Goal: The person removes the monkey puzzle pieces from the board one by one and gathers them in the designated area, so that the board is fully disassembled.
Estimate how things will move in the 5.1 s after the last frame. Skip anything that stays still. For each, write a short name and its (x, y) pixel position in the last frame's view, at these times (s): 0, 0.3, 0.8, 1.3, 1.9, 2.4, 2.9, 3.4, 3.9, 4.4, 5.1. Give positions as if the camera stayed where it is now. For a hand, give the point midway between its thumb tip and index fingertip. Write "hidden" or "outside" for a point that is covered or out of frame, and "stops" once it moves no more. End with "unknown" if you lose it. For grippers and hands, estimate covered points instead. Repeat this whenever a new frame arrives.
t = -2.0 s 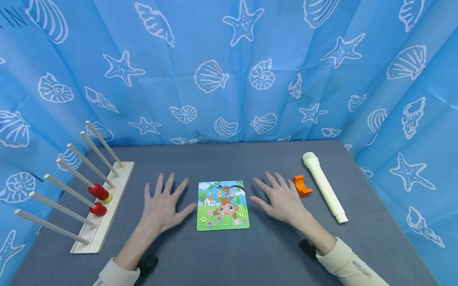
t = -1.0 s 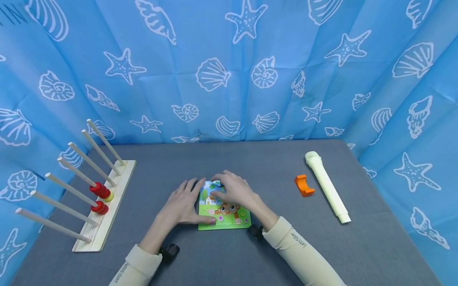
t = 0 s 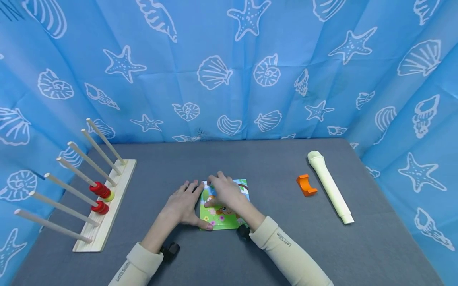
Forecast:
puzzle piece with green tree and sky: (209, 190) (209, 190) (209, 190) (209, 190) (210, 189) (211, 189) (212, 189) (212, 190) (214, 188) (226, 178) (247, 175)
right hand: (209, 196) (210, 196) (209, 195) (210, 196) (210, 196) (208, 196) (211, 193) (212, 191) (214, 189) (229, 179) (251, 176)

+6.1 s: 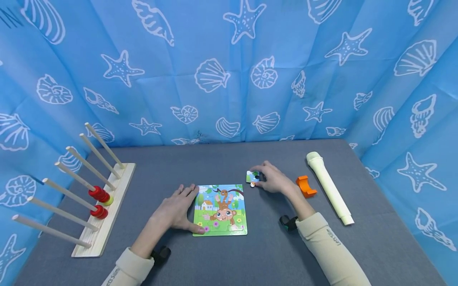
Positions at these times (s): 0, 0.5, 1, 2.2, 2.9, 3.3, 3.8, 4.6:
right hand: (257, 178) (257, 178) (256, 178) (252, 176) (232, 186) (222, 192) (216, 199) (216, 200)

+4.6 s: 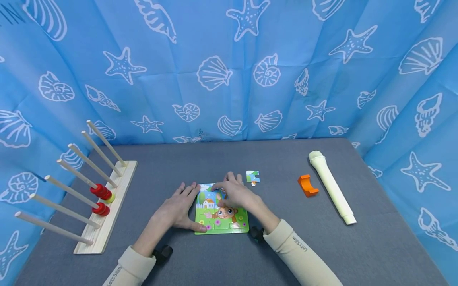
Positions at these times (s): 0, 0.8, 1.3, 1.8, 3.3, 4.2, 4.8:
puzzle piece with branch and monkey legs: (220, 193) (221, 192) (222, 192) (221, 192) (224, 191) (245, 181) (265, 178)
right hand: (218, 199) (218, 195) (219, 195) (219, 195) (225, 191) (250, 181) (266, 177)

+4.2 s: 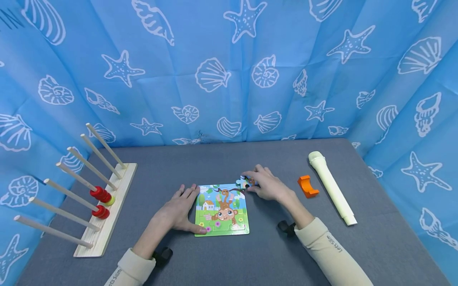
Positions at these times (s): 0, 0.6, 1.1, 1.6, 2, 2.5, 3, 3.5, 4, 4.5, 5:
puzzle piece with branch and monkey legs: (245, 182) (264, 179) stops
right hand: (249, 182) (266, 178) (271, 177) (270, 177) (268, 177) (269, 177) (268, 177) (267, 177) (266, 177) (255, 180) (244, 188)

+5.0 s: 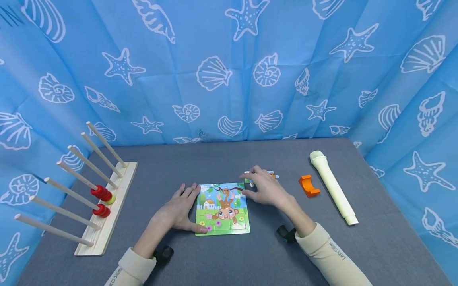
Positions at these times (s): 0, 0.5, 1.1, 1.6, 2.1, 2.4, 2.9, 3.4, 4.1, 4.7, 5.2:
puzzle piece with branch tip and cloud: (236, 191) (236, 191) (236, 194) (236, 194) (236, 194) (236, 194) (236, 193) (237, 193) (237, 192) (257, 181) (284, 173)
right hand: (245, 187) (240, 193) (234, 200) (234, 202) (234, 203) (234, 202) (233, 196) (237, 194) (238, 192) (261, 178) (286, 171)

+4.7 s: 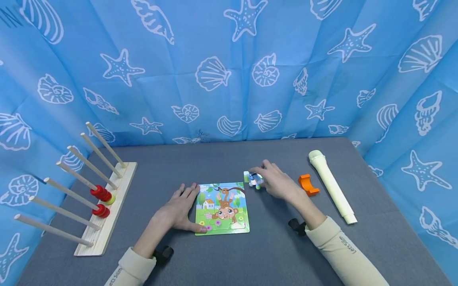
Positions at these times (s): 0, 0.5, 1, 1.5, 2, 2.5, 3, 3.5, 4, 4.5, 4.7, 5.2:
puzzle piece with branch tip and cloud: (256, 180) (283, 173) (284, 175) stops
right hand: (260, 178) (285, 171) (287, 174) (284, 174) (279, 172) (258, 178) (235, 192) (216, 206) (205, 214) stops

